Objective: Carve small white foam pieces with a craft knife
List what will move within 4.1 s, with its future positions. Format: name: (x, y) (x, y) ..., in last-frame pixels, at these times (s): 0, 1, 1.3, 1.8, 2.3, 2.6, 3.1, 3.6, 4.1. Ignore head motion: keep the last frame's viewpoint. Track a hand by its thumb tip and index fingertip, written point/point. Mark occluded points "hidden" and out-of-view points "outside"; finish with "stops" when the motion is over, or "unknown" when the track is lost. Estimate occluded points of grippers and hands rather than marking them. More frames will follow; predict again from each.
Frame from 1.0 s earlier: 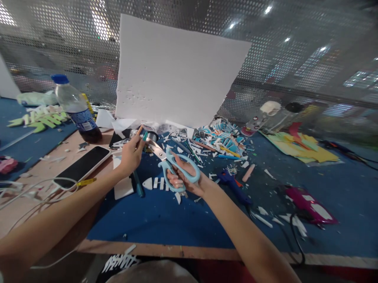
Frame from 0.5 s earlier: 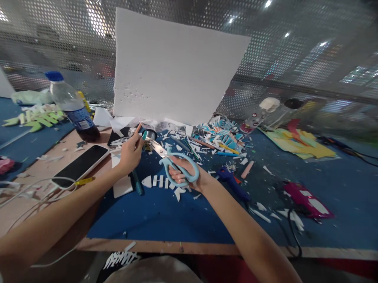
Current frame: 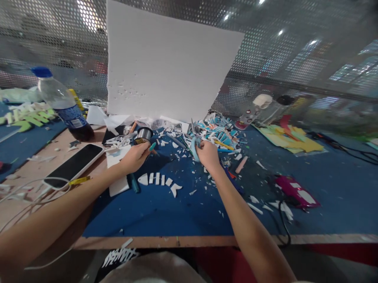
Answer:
light blue scissors: (194, 143) (202, 149) stops
spool of thin line: (144, 137) (144, 137) (144, 137) (144, 137) (144, 137) (144, 137) (152, 133) (185, 120) (185, 123)
length of thin clear line: hidden (171, 146) (183, 141) (192, 143) (179, 144) (177, 146) (189, 141) (191, 141) (186, 143)
left hand: (151, 148)/(152, 154) (173, 146)/(168, 153) (171, 145)/(166, 148) (157, 135)/(152, 140) (177, 148)/(174, 152) (174, 148)/(174, 145) (159, 143)/(156, 129) (182, 132)/(181, 118) (140, 126)/(144, 125)
right hand: (193, 144)/(196, 150) (172, 145)/(177, 156) (194, 138)/(194, 151) (194, 141)/(192, 152) (180, 144)/(179, 148) (178, 142)/(179, 158) (188, 137)/(187, 147) (190, 141)/(192, 145) (184, 142)/(187, 146)

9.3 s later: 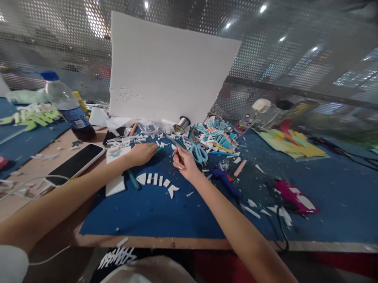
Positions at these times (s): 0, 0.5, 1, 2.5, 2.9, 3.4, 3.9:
length of thin clear line: (177, 147) (180, 144) (175, 146) (171, 148) (169, 147) stops
left hand: (156, 150)/(155, 152) (156, 149)/(154, 153) (160, 141)/(157, 146) (166, 146)/(161, 155) stops
right hand: (176, 146)/(176, 154) (181, 143)/(179, 152) (175, 148)/(171, 156) (171, 153)/(166, 161) (171, 153)/(169, 163) (170, 153)/(171, 165) (168, 153)/(173, 165)

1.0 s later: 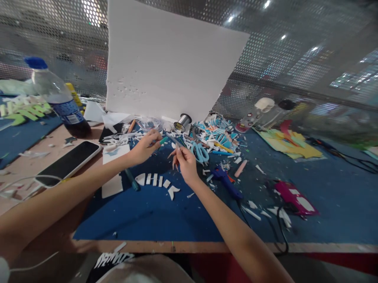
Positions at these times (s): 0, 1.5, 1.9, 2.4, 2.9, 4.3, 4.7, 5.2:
length of thin clear line: (177, 145) (172, 147) (170, 147) stops
left hand: (160, 140)/(157, 145) (167, 146)/(161, 154) stops
right hand: (177, 148)/(172, 156) (172, 153)/(166, 162) (172, 153)/(169, 164) (171, 153)/(172, 165) (169, 153)/(174, 165) (169, 152)/(169, 163) stops

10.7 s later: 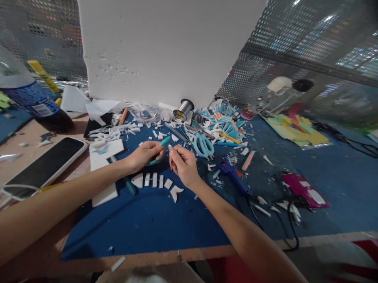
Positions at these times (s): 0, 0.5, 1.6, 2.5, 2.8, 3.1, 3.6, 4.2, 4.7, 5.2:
length of thin clear line: (168, 145) (167, 146) (166, 147) (168, 147) (169, 145) (179, 139) (166, 143) stops
right hand: (170, 147)/(174, 167) (169, 148)/(173, 166) (164, 146)/(167, 158) (168, 146)/(169, 160) (169, 143)/(171, 157) (190, 141)/(183, 144) (168, 146)/(170, 159) (170, 148)/(171, 162) (169, 148)/(171, 164) (169, 149)/(172, 166)

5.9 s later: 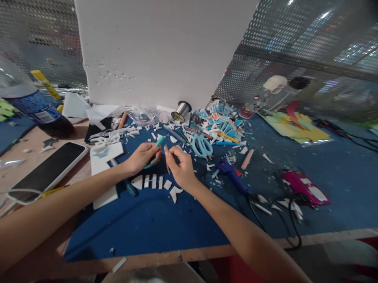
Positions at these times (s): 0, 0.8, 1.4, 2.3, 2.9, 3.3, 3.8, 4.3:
right hand: (167, 151)/(171, 167) (167, 151)/(173, 167) (167, 151)/(170, 167) (164, 152)/(168, 164) (165, 150)/(169, 163) (164, 148)/(166, 160) (164, 147)/(167, 159) (167, 146)/(170, 161)

